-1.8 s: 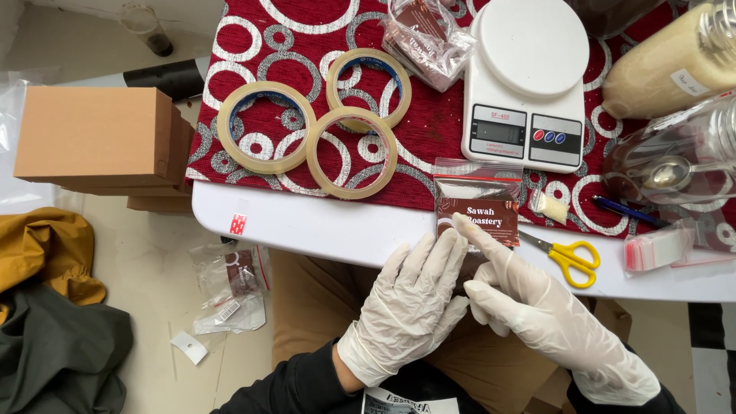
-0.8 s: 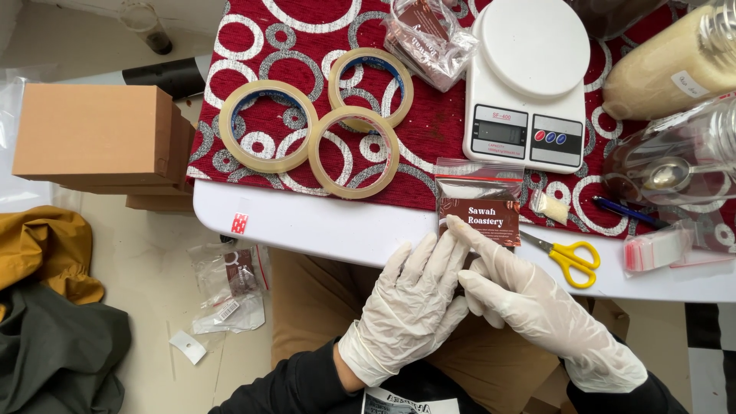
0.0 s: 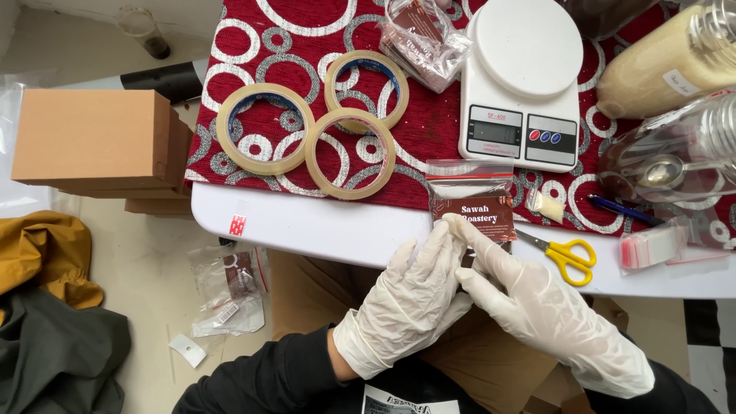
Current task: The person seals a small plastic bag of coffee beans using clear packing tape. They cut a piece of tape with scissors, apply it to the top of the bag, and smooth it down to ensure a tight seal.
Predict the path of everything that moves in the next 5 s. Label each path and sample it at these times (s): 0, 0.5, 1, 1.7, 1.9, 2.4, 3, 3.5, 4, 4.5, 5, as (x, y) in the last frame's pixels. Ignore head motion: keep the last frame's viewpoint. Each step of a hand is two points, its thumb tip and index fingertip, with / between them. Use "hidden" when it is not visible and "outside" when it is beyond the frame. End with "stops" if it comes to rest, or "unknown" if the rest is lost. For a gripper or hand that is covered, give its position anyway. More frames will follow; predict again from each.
labeled zip bag of coffee: (471, 223) (471, 223) (468, 227) (473, 234) (471, 236) (477, 235) (476, 235) (475, 235) (478, 235) (520, 240) (525, 230)
left hand: (474, 292)/(459, 238) (475, 290)/(460, 234) (474, 293)/(455, 240) (474, 293)/(451, 246) (479, 294)/(447, 247) (482, 293)/(455, 241) (477, 292)/(454, 242) (470, 295)/(457, 244) (437, 276)/(422, 224) (439, 241)/(478, 209) (481, 255)/(479, 212)
right hand: (465, 278)/(454, 216) (467, 275)/(458, 213) (489, 254)/(457, 204) (516, 254)/(488, 210) (555, 220)/(493, 176) (474, 231)/(456, 207) (505, 223)/(500, 181) (492, 240)/(546, 175) (502, 238)/(552, 184) (551, 242)/(603, 166) (540, 238)/(625, 183)

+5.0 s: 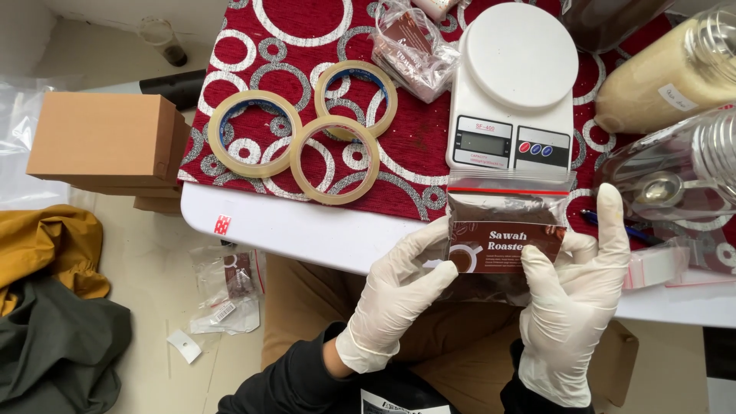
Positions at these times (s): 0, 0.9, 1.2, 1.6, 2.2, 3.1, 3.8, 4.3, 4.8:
labeled zip bag of coffee: (504, 241) (506, 239) (508, 241) (513, 252) (519, 244) (479, 285) (471, 279) stops
left hand: (458, 265)/(460, 222) (442, 243)/(455, 231) (444, 249)/(453, 235) (458, 265)/(468, 253) (488, 309)/(480, 227) (456, 278)/(466, 247) (458, 259)/(459, 250) stops
right hand: (523, 251)/(612, 199) (527, 256)/(616, 203) (527, 258)/(613, 203) (531, 262)/(616, 204) (532, 267)/(614, 218) (485, 273)/(486, 191) (481, 259)/(478, 186) (479, 254)/(472, 190) (478, 244)/(477, 182)

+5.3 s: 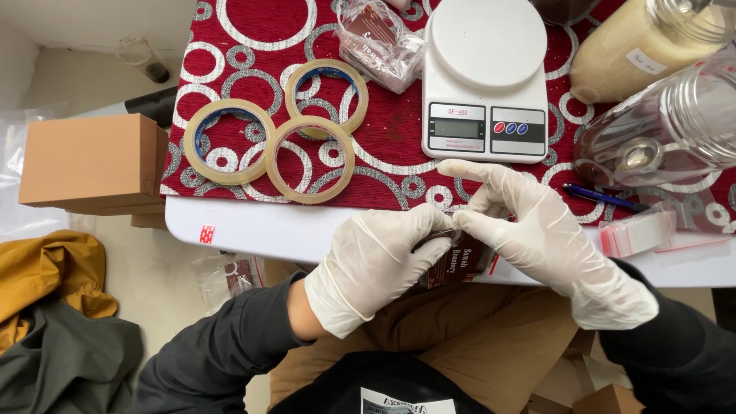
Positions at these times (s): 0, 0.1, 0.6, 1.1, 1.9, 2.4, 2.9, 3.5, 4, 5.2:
labeled zip bag of coffee: (454, 260) (460, 258) (453, 241) (445, 220) (430, 209) (431, 217) (430, 209) (427, 216) (430, 208) (430, 216)
small sachet of cream powder: hidden hidden hidden hidden hidden hidden (517, 196) (517, 196) (517, 196) (388, 175)
left hand: (445, 244)/(450, 224) (447, 247)/(460, 224) (451, 266)/(460, 245) (409, 215)/(398, 200) (416, 196)/(410, 179) (430, 206)/(431, 184) (439, 221)/(437, 193) (441, 283)/(432, 226) (429, 287)/(437, 237) (328, 193)/(325, 176)
right hand: (454, 217)/(443, 168) (450, 223)/(440, 172) (474, 245)/(431, 188) (554, 188)/(466, 153) (453, 197)/(464, 181) (466, 198)/(465, 172) (452, 238)/(435, 226) (471, 244)/(483, 199) (432, 298)/(443, 230) (392, 160)/(379, 144)

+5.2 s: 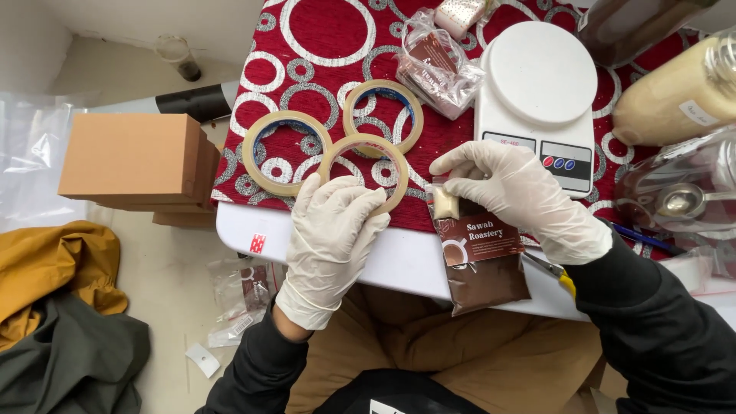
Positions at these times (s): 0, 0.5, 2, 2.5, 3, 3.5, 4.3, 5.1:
clear tape roll with red-white core: (363, 175) (406, 213) (504, 274) (495, 292) (497, 293) (478, 291) (438, 244) (418, 241)
left hand: (386, 214)/(384, 197) (376, 252)/(395, 232) (531, 327)/(538, 302) (520, 337)/(522, 316) (518, 336)/(526, 312) (519, 325)/(505, 330) (445, 288)/(449, 274) (438, 210)/(438, 187)
right hand: (448, 186)/(435, 169) (456, 228)/(462, 131) (559, 292)/(566, 273) (553, 307)/(555, 288) (538, 304)/(552, 279) (537, 311)/(538, 284) (474, 221)/(485, 208) (445, 210)/(443, 186)

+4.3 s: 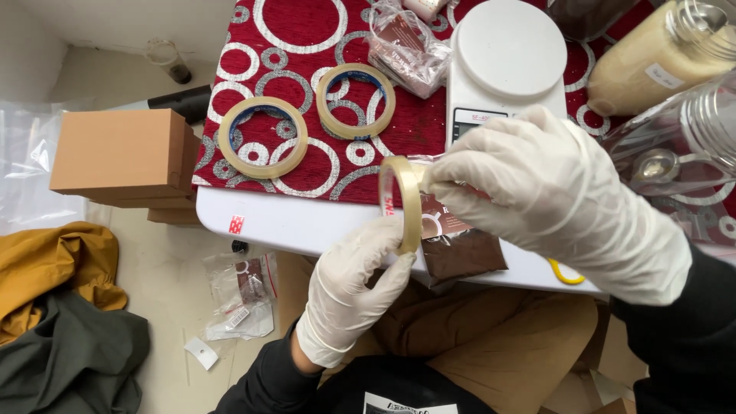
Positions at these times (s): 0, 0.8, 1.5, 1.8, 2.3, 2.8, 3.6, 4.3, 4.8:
clear tape roll with red-white core: (400, 209) (376, 205) (383, 200) (391, 205) (396, 204) (394, 216) (386, 207) (377, 205) (376, 206)
left hand: (410, 252)/(412, 239) (391, 171)/(389, 147) (374, 168)/(383, 165) (377, 165)/(389, 163) (374, 163)/(381, 164) (394, 178)/(401, 183) (358, 167)/(373, 148) (364, 204)/(375, 195) (362, 198)/(371, 186)
right hand: (429, 181)/(440, 168) (401, 173)/(399, 150) (432, 135)/(397, 142) (442, 138)/(372, 136) (437, 114)/(392, 89) (377, 256)/(412, 126) (383, 254)/(406, 119) (373, 253)/(387, 122) (370, 249)/(387, 119)

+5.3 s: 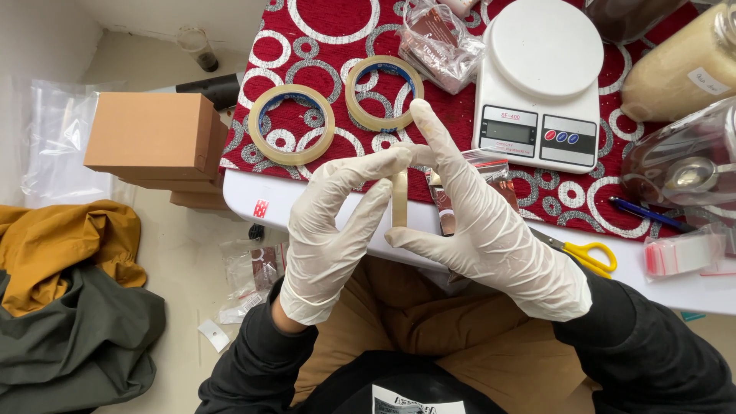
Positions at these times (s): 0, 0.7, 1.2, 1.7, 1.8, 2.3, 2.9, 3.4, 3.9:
yellow-handled scissors: (574, 251) (574, 251) (574, 251) (574, 251) (574, 251) (573, 259) (610, 227) (613, 227) (538, 269)
left hand: (387, 187)/(393, 155) (401, 169)/(406, 155) (402, 157)/(400, 141) (408, 155)/(405, 137) (409, 152)/(406, 137) (405, 150)/(404, 134) (407, 149)/(405, 133) (411, 148)/(409, 131) (422, 137)/(427, 126)
right hand: (392, 237)/(417, 109) (391, 241)/(411, 121) (387, 241)/(415, 118) (603, 210)/(595, 177) (591, 255)/(581, 226) (591, 276)/(589, 243) (603, 228)/(604, 211) (605, 244)/(594, 191) (542, 273)/(491, 244)

